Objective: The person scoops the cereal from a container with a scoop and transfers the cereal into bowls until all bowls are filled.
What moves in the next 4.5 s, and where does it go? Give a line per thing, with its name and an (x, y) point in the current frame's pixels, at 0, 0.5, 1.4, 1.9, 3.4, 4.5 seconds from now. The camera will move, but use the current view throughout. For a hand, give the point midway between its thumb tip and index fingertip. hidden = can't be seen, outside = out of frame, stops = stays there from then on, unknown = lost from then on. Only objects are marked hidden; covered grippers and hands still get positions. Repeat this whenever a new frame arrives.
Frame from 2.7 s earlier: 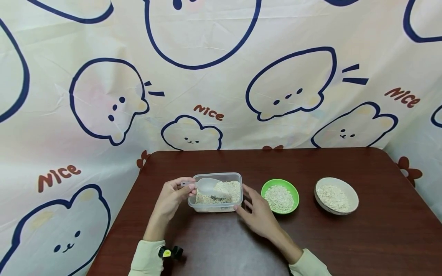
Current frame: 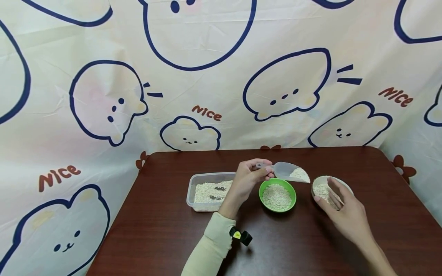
translucent plastic scoop: (285, 171) (304, 174) (316, 178) (313, 175) (263, 168) (214, 180)
left hand: (268, 167) (288, 169) (308, 172) (303, 169) (246, 165) (198, 179)
right hand: (317, 186) (337, 189) (340, 197) (340, 198) (326, 188) (307, 189)

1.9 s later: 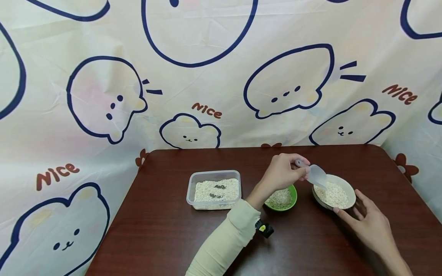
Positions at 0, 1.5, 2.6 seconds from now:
translucent plastic scoop: (314, 174) (263, 167) (214, 179)
left hand: (304, 168) (246, 164) (198, 177)
right hand: (341, 197) (328, 187) (308, 188)

